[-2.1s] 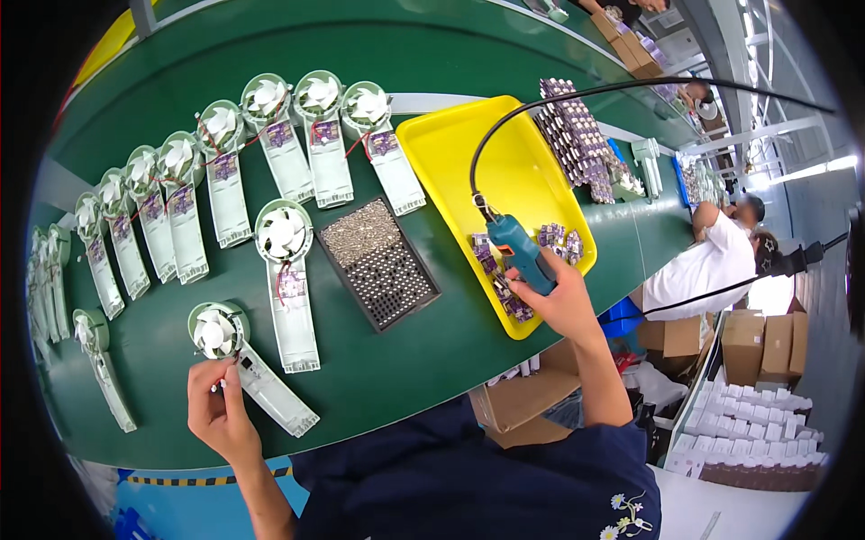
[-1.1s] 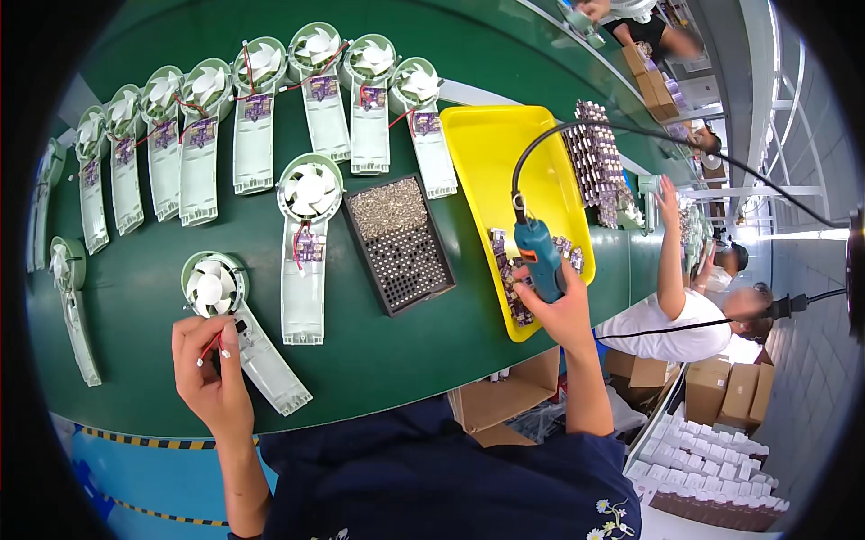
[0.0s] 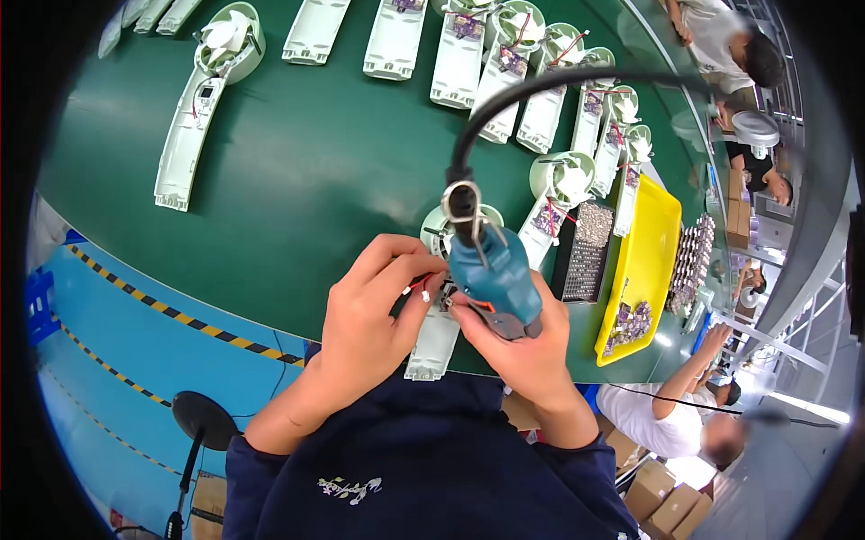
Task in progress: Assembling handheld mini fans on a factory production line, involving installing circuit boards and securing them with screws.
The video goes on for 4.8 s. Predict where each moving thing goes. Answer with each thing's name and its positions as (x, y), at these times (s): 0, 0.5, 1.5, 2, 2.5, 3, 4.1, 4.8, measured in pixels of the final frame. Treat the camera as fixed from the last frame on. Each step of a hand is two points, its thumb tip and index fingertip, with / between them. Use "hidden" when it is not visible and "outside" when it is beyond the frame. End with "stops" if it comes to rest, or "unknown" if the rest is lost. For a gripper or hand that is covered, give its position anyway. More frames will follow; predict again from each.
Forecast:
teal electric screwdriver: (492, 277) (512, 277) (461, 279) (691, 356) (678, 352) (678, 353) (647, 387) (631, 393)
pale green mini fan: (441, 297) (444, 297) (447, 293) (467, 295) (457, 295) (459, 295) (492, 289) (496, 290)
small purple circuit board: (449, 296) (453, 295) (462, 302) (467, 305) (459, 306) (462, 305) (495, 298) (498, 298)
left hand: (427, 280)/(437, 264) (432, 279)/(441, 268) (430, 308)/(439, 277) (453, 320)/(460, 293) (455, 320)/(454, 292) (454, 318)/(456, 292) (481, 307)/(487, 285) (485, 309)/(490, 286)
right hand: (459, 317)/(481, 265) (467, 304)/(476, 283) (461, 318)/(477, 275) (704, 380)/(694, 329) (689, 375)/(676, 327) (690, 372)/(671, 327) (660, 392)/(657, 384) (644, 395)/(616, 379)

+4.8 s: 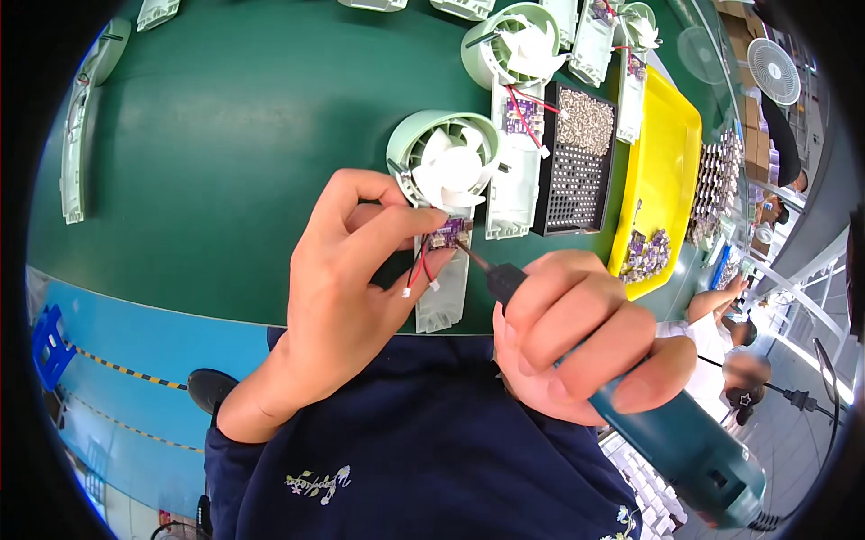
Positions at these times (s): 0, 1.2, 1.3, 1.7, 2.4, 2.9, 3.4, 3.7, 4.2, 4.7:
teal electric screwdriver: (642, 412) (665, 323) (660, 264) (604, 210) (604, 224) stops
pale green mini fan: (445, 223) (381, 119) (399, 111) (409, 123) (443, 120) (441, 129) outside outside outside hidden
pale green mini fan: (516, 119) (516, 119) (516, 119) (516, 119) (516, 119) (519, 116) outside outside outside outside
small purple circuit board: (449, 234) (381, 119) (399, 111) (405, 121) (423, 125) (438, 129) hidden hidden hidden hidden
left hand: (434, 249)/(431, 218) (383, 125)/(386, 96) (390, 122)/(394, 93) (396, 134)/(395, 102) (446, 123)/(460, 105) (415, 91)/(443, 79) (367, 53)/(388, 53) (352, 69)/(369, 68) (327, 120)/(344, 116) (357, 47)/(376, 52)
right hand: (663, 413)/(619, 392) (675, 336)/(651, 297) (672, 299)/(641, 254) (587, 249)/(606, 234) (479, 136)/(483, 108) (474, 114)/(479, 93) outside unknown

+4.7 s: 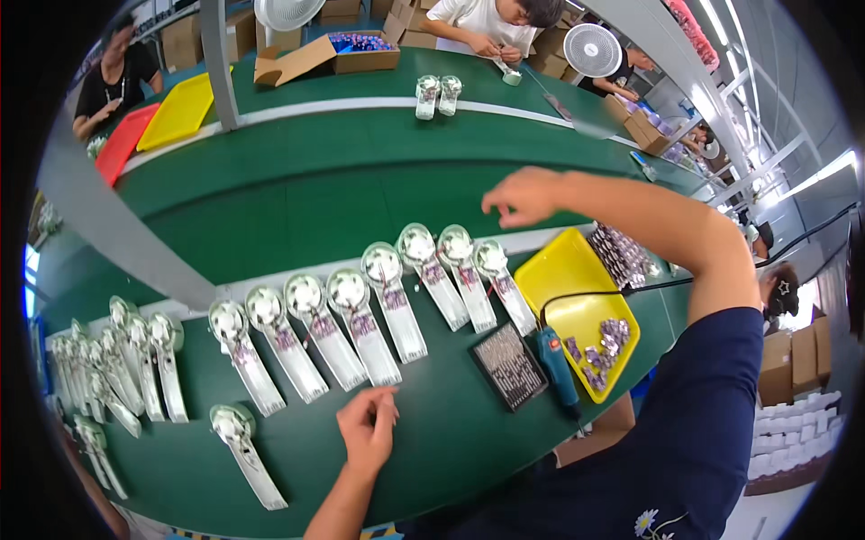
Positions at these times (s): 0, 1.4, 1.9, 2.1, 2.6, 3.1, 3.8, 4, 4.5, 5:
bunch of three pale green mini fans: (465, 277) (455, 282) (454, 276) (452, 273) (461, 198) (497, 112) (492, 104) (493, 93) (487, 100) (487, 100)
left hand: (385, 395)/(393, 391) (436, 279)/(435, 274) (428, 273)/(429, 256) (419, 288)/(415, 274) (474, 337)/(481, 327) (484, 359)/(485, 348) (480, 370)/(482, 359) (487, 357)/(488, 348) (486, 344)/(488, 336) (489, 337)/(490, 328)
right hand: (501, 221)/(487, 208) (453, 284)/(455, 272) (442, 272)/(441, 263) (452, 253)/(451, 244) (473, 178)/(474, 171) (511, 93)/(515, 95) (507, 99)/(521, 103) (502, 89)/(508, 94) (394, 304)/(372, 254) (387, 290)/(390, 281)

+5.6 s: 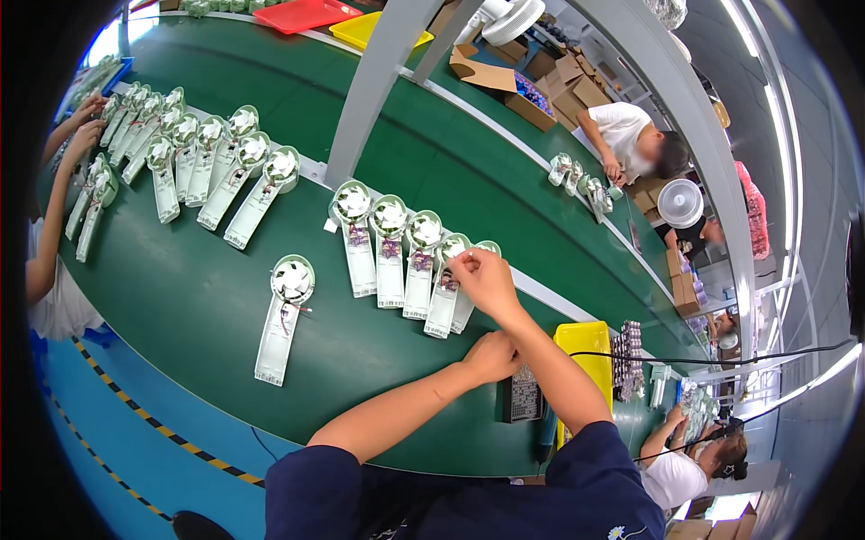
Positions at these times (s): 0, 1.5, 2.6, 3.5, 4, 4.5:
pair of pale green mini fans: (457, 286) (617, 232) stops
pair of pale green mini fans: (406, 258) (406, 258) (406, 258) (407, 257) (478, 207) (535, 146)
left hand: (523, 354)/(519, 350) (495, 357)/(502, 353) (519, 347)/(523, 341) (531, 349)/(532, 330) (521, 346)/(523, 342) (507, 358)/(511, 356)
right hand: (449, 267)/(458, 265) (624, 231)/(624, 232) (405, 278)/(401, 230) (400, 247)/(405, 240) (496, 191)/(499, 189) (543, 140)/(543, 143)

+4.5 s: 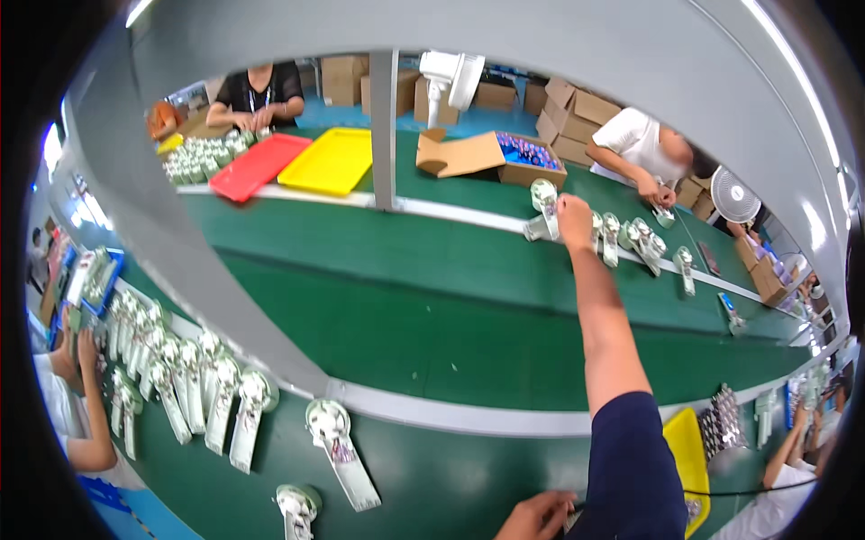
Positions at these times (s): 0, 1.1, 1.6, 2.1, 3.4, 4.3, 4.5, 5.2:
pale green mini fan: (342, 452) (431, 336) (486, 180) (465, 189) (456, 201) (456, 201) (456, 201) hidden
pale green mini fan: (297, 513) (297, 513) (297, 513) (297, 513) (294, 457) (346, 512) outside outside
cluster of pale green mini fans: (205, 391) (205, 391) (205, 391) (205, 391) (202, 389) (226, 441) (264, 496) outside
left hand: (562, 505)/(567, 499) (574, 488)/(577, 480) (570, 496)/(569, 490) (580, 491)/(579, 489) (185, 338)/(153, 340) (216, 391)/(189, 372) (253, 444)/(217, 421) outside/(351, 536)
right hand: (553, 201)/(554, 203) (443, 316)/(442, 312) (494, 183)/(494, 182) (467, 213)/(463, 197) (225, 410)/(216, 356) (264, 466)/(255, 412) (321, 517)/(308, 467) outside

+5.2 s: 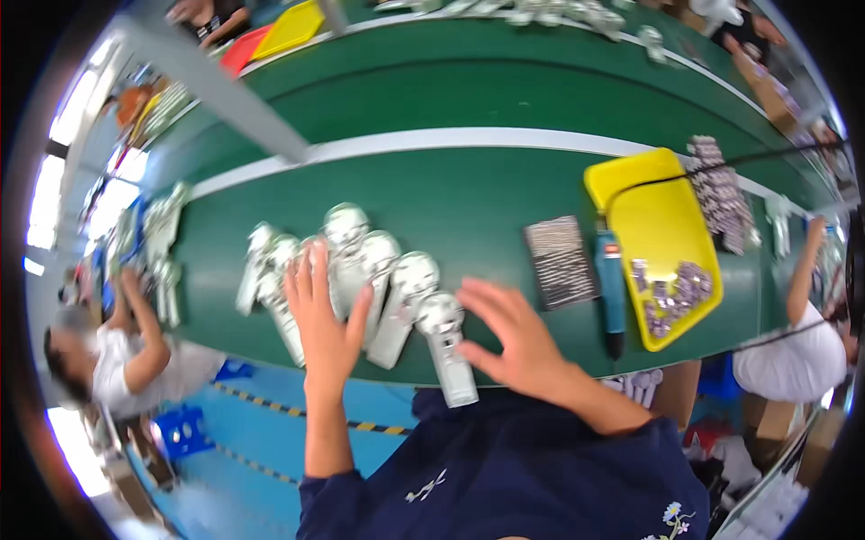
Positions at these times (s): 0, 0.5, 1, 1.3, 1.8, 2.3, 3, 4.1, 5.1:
teal electric screwdriver: (610, 288) (610, 288) (610, 288) (610, 288) (610, 288) (610, 288) (610, 288) (604, 274) (634, 301)
pale green mini fan: (446, 347) (461, 327) (512, 315) (508, 315) (506, 311) (500, 307) (507, 306) (515, 314) (510, 290)
cluster of pale green mini fans: (338, 286) (368, 274) stops
small purple circuit board: hidden (655, 283) (647, 258) (596, 320) (543, 338) (510, 333) (511, 330) (504, 324) (519, 313)
left hand: (349, 293)/(308, 256) (451, 377)/(446, 317) (507, 348)/(512, 313) (506, 348)/(516, 310) (499, 335)/(501, 323) (492, 320)/(489, 312) (498, 331)/(496, 320) (498, 335)/(496, 323) (510, 326)/(510, 314)
right hand: (456, 349)/(459, 294) (648, 290)/(655, 269) (644, 269)/(651, 265) (601, 320)/(600, 305) (550, 343)/(537, 318) (512, 346)/(510, 319) (517, 347)/(511, 322) (598, 315)/(626, 288) (657, 341)/(606, 275)

